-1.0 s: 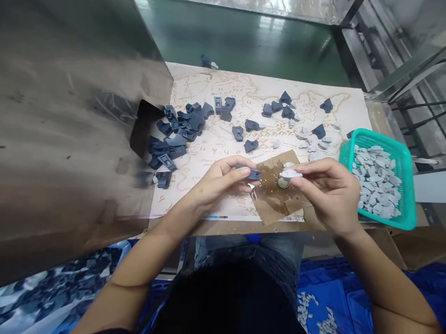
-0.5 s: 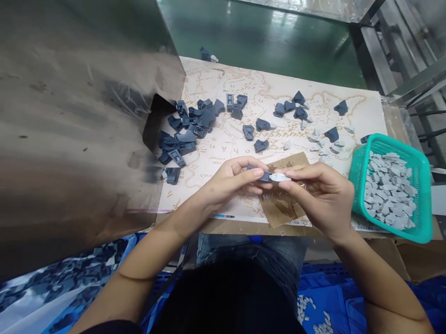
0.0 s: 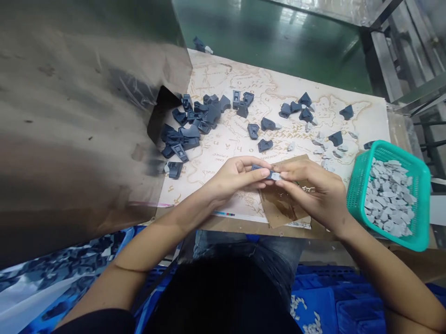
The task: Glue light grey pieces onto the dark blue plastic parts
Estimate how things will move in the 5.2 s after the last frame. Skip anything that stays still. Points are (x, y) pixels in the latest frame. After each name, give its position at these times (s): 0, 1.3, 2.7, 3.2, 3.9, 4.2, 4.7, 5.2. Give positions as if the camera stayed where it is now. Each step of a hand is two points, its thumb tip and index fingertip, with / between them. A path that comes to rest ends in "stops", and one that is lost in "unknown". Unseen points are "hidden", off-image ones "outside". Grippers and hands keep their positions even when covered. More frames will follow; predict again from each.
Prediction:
dark blue plastic part: (263, 173) (254, 53) stops
light grey piece: (276, 176) (263, 57) stops
dark blue plastic part: hidden (228, 141) (263, 164) (264, 166) (268, 173) (269, 179) (270, 180) (276, 191)
light grey piece: hidden hidden (330, 177) (309, 183) (308, 191) (306, 190) (294, 190) (301, 205)
left hand: (276, 174)/(271, 169) (227, 146)/(230, 130) (262, 170)/(268, 162) (261, 173)/(265, 166) (266, 181)/(269, 172) (266, 184)/(270, 176) (266, 186)/(271, 179) (274, 190)/(291, 183)
right hand: (277, 179)/(278, 184) (371, 190)/(373, 182) (326, 178)/(322, 170) (312, 185)/(301, 186) (308, 196)/(300, 183) (304, 191)/(298, 188) (295, 190)/(290, 193) (305, 218)/(288, 212)

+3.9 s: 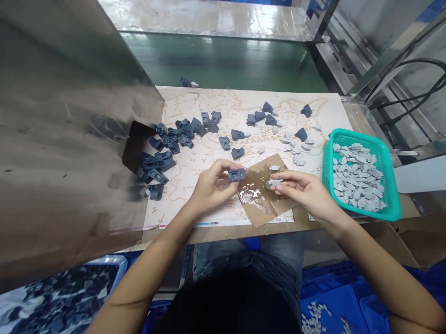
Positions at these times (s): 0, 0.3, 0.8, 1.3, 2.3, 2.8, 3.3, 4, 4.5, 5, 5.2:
dark blue plastic part: (236, 174) (237, 179) (238, 180) (241, 187) (240, 189) (241, 180) (229, 164) (228, 165) (226, 170) (222, 168) (234, 171)
light grey piece: (275, 183) (275, 183) (270, 185) (257, 193) (246, 186) (251, 175) (273, 152) (251, 169) (242, 172) (299, 171) (329, 204)
left hand: (237, 181)/(237, 173) (237, 184)/(237, 176) (236, 186)/(238, 178) (240, 187)/(250, 177) (237, 188)/(251, 181) (247, 187)/(254, 172) (237, 170)/(234, 159) (231, 166)/(234, 158) (229, 175)/(232, 165) (231, 173)/(226, 161) (236, 177)/(236, 165)
right hand: (273, 187)/(270, 177) (273, 184)/(270, 182) (270, 185)/(267, 189) (266, 205)/(243, 201) (257, 202)/(232, 196) (242, 175)/(250, 174) (271, 144)/(277, 148) (253, 177)/(248, 167) (247, 182)/(238, 178) (291, 180)/(303, 164) (321, 207)/(334, 200)

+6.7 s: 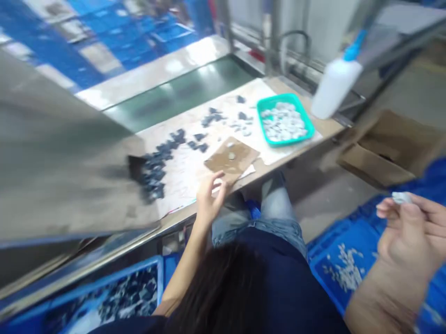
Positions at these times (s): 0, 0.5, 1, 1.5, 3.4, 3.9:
light grey piece: (401, 198) (254, 99) (242, 117) (134, 20) (157, 108) (122, 101)
dark blue plastic part: hidden hidden (162, 151) (115, 50) hidden hidden
left hand: (227, 184)/(226, 174) (167, 161)/(145, 158) (166, 149)/(163, 145) (117, 54)/(113, 43) unknown
right hand: (394, 196)/(405, 197) (252, 104)/(256, 94) (240, 121)/(239, 115) (148, 43)/outside (148, 100)/(159, 106) (114, 90)/(123, 99)

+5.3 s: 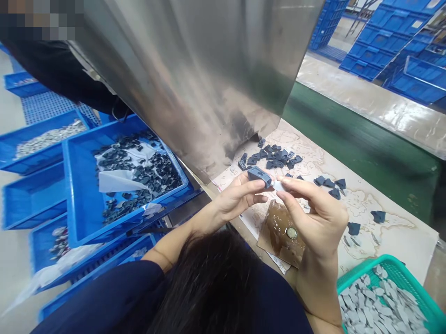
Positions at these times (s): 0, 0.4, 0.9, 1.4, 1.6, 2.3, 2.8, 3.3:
light grey piece: (279, 186) (271, 186) (243, 182) (227, 185) (233, 189) (268, 189) (256, 192) (254, 193)
dark blue plastic part: (259, 176) (263, 177) (248, 180) (237, 184) (240, 189) (252, 190) (253, 187) (251, 191)
left hand: (268, 183)/(268, 178) (269, 183)/(265, 179) (245, 179)/(247, 178) (229, 185)/(231, 183) (227, 186)/(232, 186) (252, 194)/(247, 184) (250, 190)/(248, 183) (253, 196)/(246, 186)
right hand: (279, 191)/(278, 182) (276, 194)/(266, 188) (252, 191)/(238, 188) (232, 194)/(220, 195) (238, 199)/(230, 193) (277, 187)/(274, 189) (258, 200)/(254, 191) (258, 205)/(248, 199)

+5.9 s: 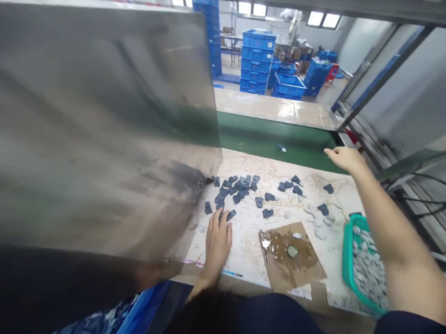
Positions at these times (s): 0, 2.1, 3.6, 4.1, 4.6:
dark blue plastic part: (231, 214) (232, 220) (251, 249) stops
light grey piece: hidden hidden (301, 271) (291, 261) (293, 255)
left hand: (227, 224)/(230, 211) (227, 232)/(235, 219) (256, 254)/(253, 237) (257, 257)/(255, 238) (257, 259)/(256, 241)

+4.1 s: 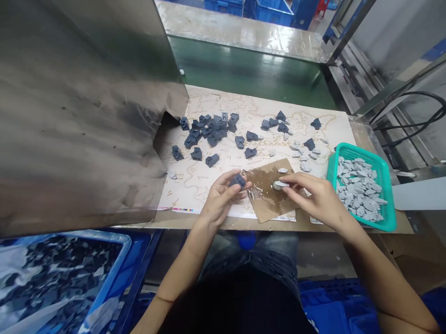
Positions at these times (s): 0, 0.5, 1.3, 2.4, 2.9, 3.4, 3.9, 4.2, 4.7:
dark blue plastic part: (237, 182) (236, 182) (240, 183) (244, 192) (245, 195) (248, 197) (255, 202) (263, 123) (272, 91)
light grey piece: (280, 185) (283, 183) (279, 182) (257, 184) (255, 189) (259, 191) (265, 197) (272, 122) (278, 95)
left hand: (242, 184)/(239, 171) (243, 186)/(241, 174) (246, 188)/(241, 173) (250, 196)/(254, 191) (251, 197)/(255, 194) (255, 200)/(259, 194) (260, 208)/(266, 200) (228, 168)/(223, 150) (219, 166)/(224, 157)
right hand: (285, 188)/(276, 184) (281, 182)/(281, 187) (279, 182)/(281, 187) (261, 187)/(257, 188) (264, 192)/(259, 200) (264, 191)/(262, 201) (268, 199)/(268, 208) (272, 123)/(272, 125) (295, 90)/(294, 87)

